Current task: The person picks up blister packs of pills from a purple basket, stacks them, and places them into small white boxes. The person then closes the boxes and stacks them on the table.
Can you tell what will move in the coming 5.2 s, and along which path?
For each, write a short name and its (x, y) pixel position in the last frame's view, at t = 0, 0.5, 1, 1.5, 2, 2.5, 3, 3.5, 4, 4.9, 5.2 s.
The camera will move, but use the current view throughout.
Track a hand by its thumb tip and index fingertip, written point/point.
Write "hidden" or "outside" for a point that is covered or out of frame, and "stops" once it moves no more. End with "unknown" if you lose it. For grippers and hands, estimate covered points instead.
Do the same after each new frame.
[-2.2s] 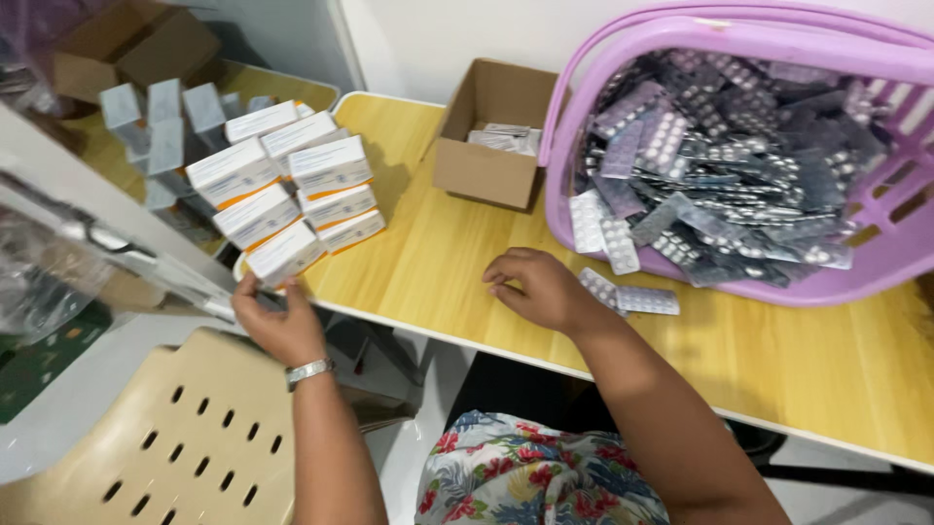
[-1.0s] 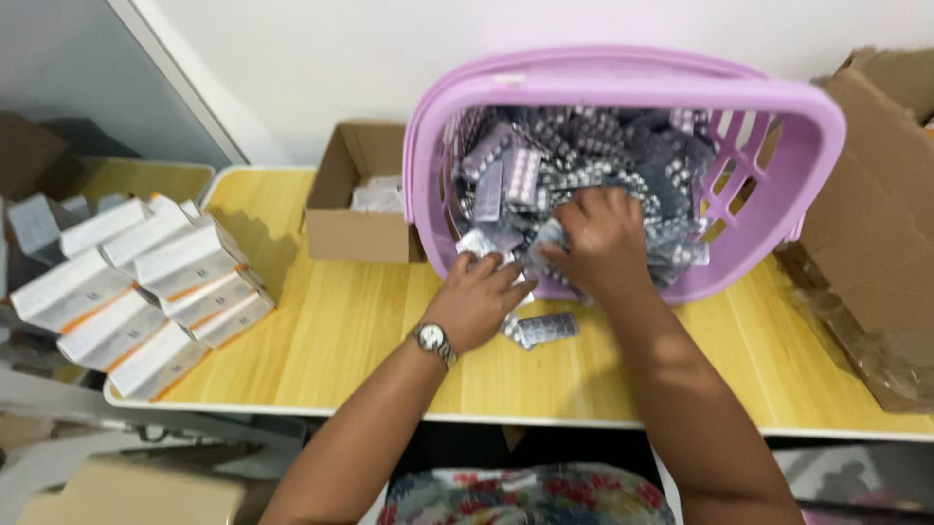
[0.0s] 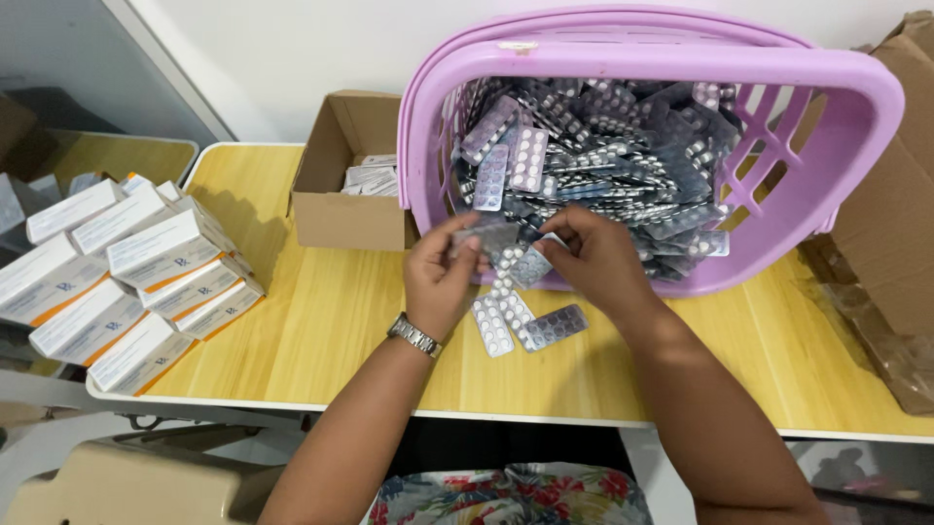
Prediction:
stack of blister packs: (485, 238) (480, 251) (493, 275) (498, 272) (482, 245) (476, 249) (495, 260) (504, 262) (470, 246) (448, 245) (485, 256)
blister pack of white pills: (492, 327) (492, 327) (492, 327) (492, 327) (492, 327) (492, 327) (492, 327) (492, 327) (490, 333) (518, 262) (523, 250)
silver blister pack: (536, 261) (541, 237) (526, 265) (515, 277) (504, 236) hidden hidden hidden hidden hidden hidden
blister pack of white pills: (505, 273) (505, 273) (505, 273) (505, 273) (505, 273) (505, 308) (511, 263) hidden hidden hidden hidden
left hand: (478, 244)/(477, 221) (471, 246)/(468, 217) (495, 261)/(506, 238) (501, 266)/(511, 241) (483, 258)/(457, 224) (462, 250)/(453, 213) (477, 259)/(482, 223) (493, 263)/(495, 223) (456, 243)/(443, 208) (435, 241)/(424, 210) (475, 255)/(470, 217)
right hand: (540, 250)/(544, 240) (569, 225)/(564, 204) (545, 250)/(540, 224) (532, 259)/(524, 236) (525, 246)/(529, 229) (533, 299)/(494, 286) (532, 275)/(523, 247) (521, 276)/(519, 247) (493, 336)/(503, 306) (537, 269)/(520, 251) (532, 251)/(519, 234)

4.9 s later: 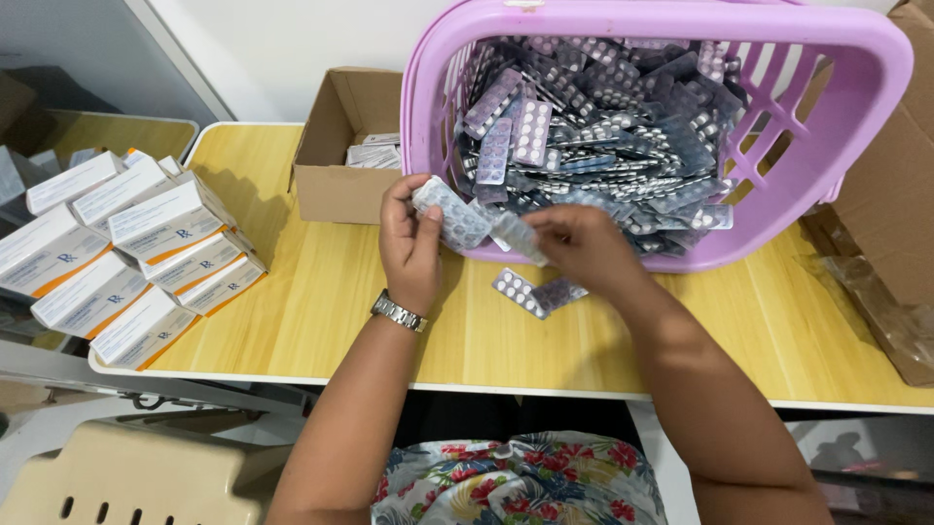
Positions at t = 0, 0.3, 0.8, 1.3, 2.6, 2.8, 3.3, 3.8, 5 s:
stack of blister packs: (451, 213) (487, 225) (504, 243) (516, 252) (502, 241) (493, 229) (494, 221) (494, 228) (500, 247)
silver blister pack: (560, 292) (560, 292) (560, 292) (560, 292) (537, 220) (524, 212) (510, 213) hidden hidden
blister pack of white pills: (518, 236) (524, 224) (539, 220) hidden hidden hidden hidden hidden hidden
blister pack of white pills: (520, 293) (520, 293) (520, 293) (520, 293) (520, 293) (520, 293) (520, 293) (520, 293) (545, 254)
left hand: (438, 209)/(428, 179) (478, 224)/(473, 187) (497, 236)/(506, 207) (510, 253)/(516, 210) (495, 241)/(505, 204) (489, 227)/(485, 193) (481, 220)/(473, 189) (482, 219)/(483, 190) (485, 231)/(499, 210)
right hand: (537, 241)/(521, 224) (534, 222)/(521, 206) (539, 216)/(533, 200) (528, 224)/(530, 230) (570, 220)/(564, 183) (549, 209)/(558, 184) (526, 225)/(549, 226) (505, 238)/(524, 238) (548, 268)/(536, 232)

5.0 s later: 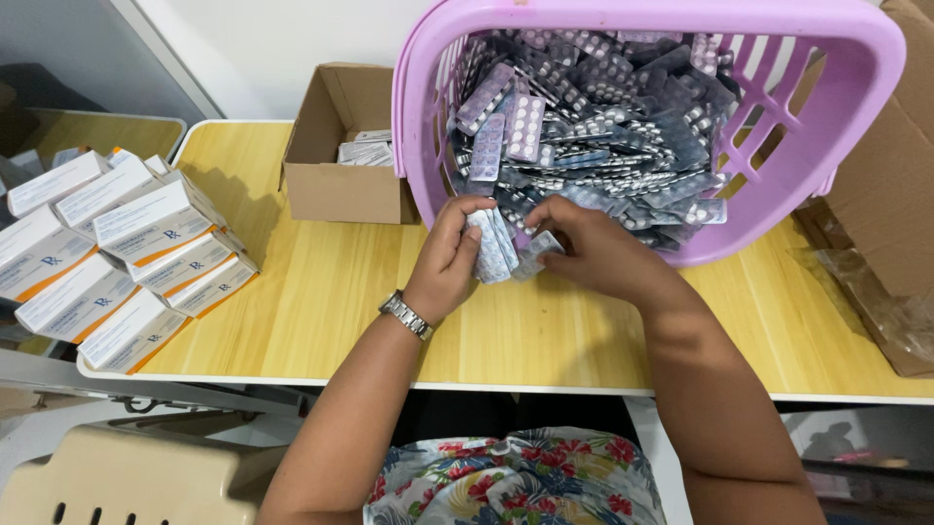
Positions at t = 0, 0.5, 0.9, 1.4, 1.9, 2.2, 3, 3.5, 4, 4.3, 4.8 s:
stack of blister packs: (492, 244) (494, 231) (503, 248) (494, 264) (486, 258) (466, 251) (466, 240) (477, 239) (470, 247) (465, 248) (454, 240)
silver blister pack: hidden hidden hidden hidden hidden hidden hidden hidden (479, 193) (482, 201) (493, 206)
left hand: (476, 227)/(490, 206) (471, 223)/(472, 197) (492, 245)/(506, 228) (490, 266)/(506, 223) (483, 257)/(499, 221) (460, 240)/(472, 205) (458, 236)/(466, 196) (458, 244)/(474, 206) (461, 249)/(472, 213) (454, 249)/(464, 213) (441, 240)/(446, 200)
right hand: (541, 264)/(528, 228) (520, 229)/(504, 221) (512, 269)/(514, 227) (527, 248)/(530, 220) (511, 225)/(501, 178) (514, 232)/(518, 211) (492, 246)/(499, 239) (505, 247)/(501, 241) (501, 222)/(490, 197) (493, 233)/(485, 223) (510, 222)/(528, 215)

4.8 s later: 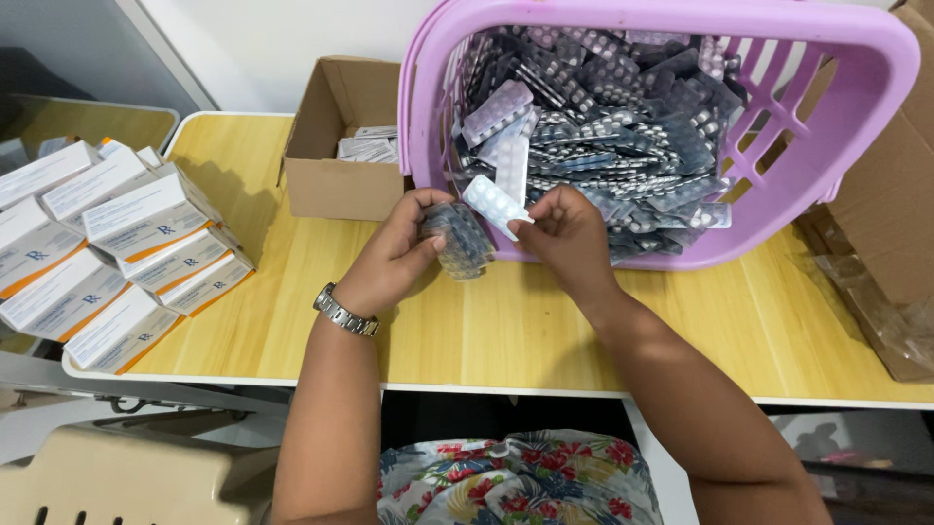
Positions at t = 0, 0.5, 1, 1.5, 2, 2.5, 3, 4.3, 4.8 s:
stack of blister packs: (458, 239) (464, 245) (476, 256) (471, 249) (460, 239) (449, 233) (468, 255) (480, 251) (438, 234)
silver blister pack: hidden hidden (482, 345) (482, 345) (480, 330) (449, 301) stops
blister pack of white pills: hidden hidden (508, 351) (508, 351) (502, 329) (485, 320) stops
left hand: (444, 240)/(451, 199) (449, 245)/(456, 207) (462, 261)/(472, 223) (455, 251)/(463, 215) (441, 240)/(444, 199) (429, 235)/(428, 192) (459, 248)/(463, 206) (464, 249)/(470, 203) (408, 235)/(414, 177)
right hand: (514, 222)/(531, 215) (528, 211)/(520, 196) (499, 236)/(488, 223) (509, 227)/(513, 216) (499, 356)/(468, 322) (517, 284)/(502, 273) (582, 220)/(553, 217) (517, 234)/(496, 210) (479, 294)/(484, 283)

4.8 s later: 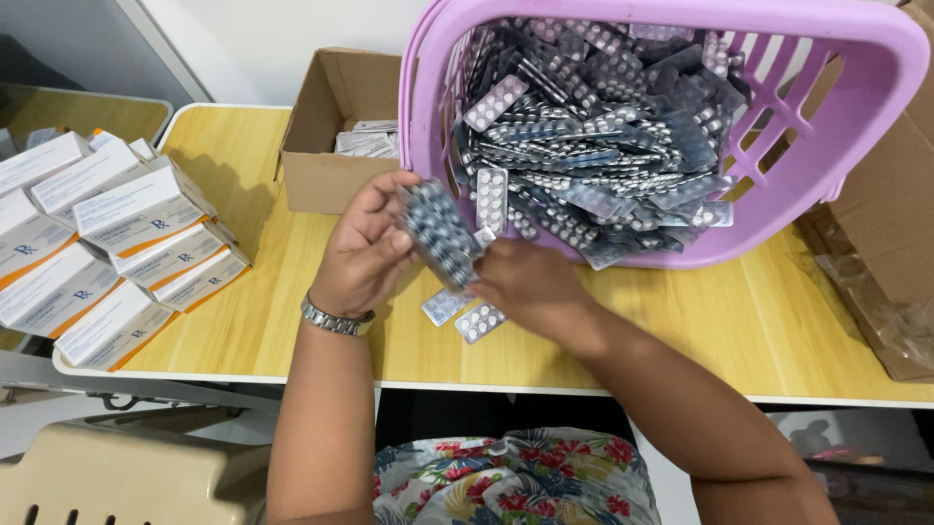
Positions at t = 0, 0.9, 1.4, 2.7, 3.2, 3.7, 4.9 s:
stack of blister packs: (439, 232) (471, 250) (577, 282) (622, 323) (643, 328) (687, 348) (732, 370)
silver blister pack: (445, 303) (525, 235) hidden hidden hidden hidden hidden
left hand: (408, 233)/(415, 174) (441, 253)/(453, 196) (554, 316)/(572, 257) (612, 353)/(606, 276) (630, 360)/(627, 287) (684, 386)/(685, 316) (702, 372)/(713, 346)
right hand: (479, 292)/(484, 281) (525, 240)/(519, 205) (602, 265)/(588, 236) (649, 305)/(622, 288) (672, 303)/(635, 298) (726, 311)/(710, 320) outside

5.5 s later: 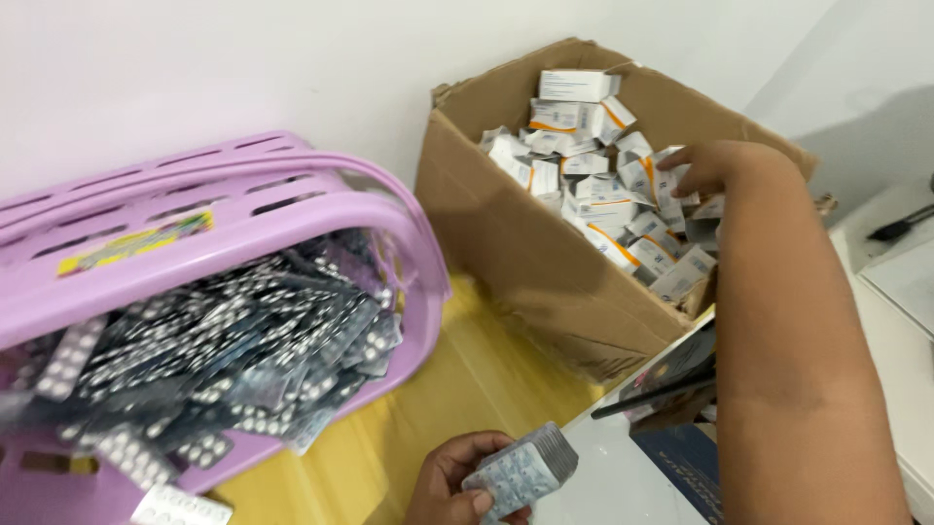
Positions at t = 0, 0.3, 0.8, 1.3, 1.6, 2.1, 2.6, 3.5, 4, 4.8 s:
stack of blister packs: (520, 471) (481, 461) outside outside outside outside outside outside outside outside
small white medicine box: (671, 182) (748, 121) (319, 442) outside stops
left hand: (485, 497)/(513, 451) (458, 491)/(468, 436) outside outside outside outside outside outside outside outside
right hand: (678, 202)/(661, 169) (697, 191)/(686, 122) (354, 507)/(339, 367) outside outside outside outside outside outside outside

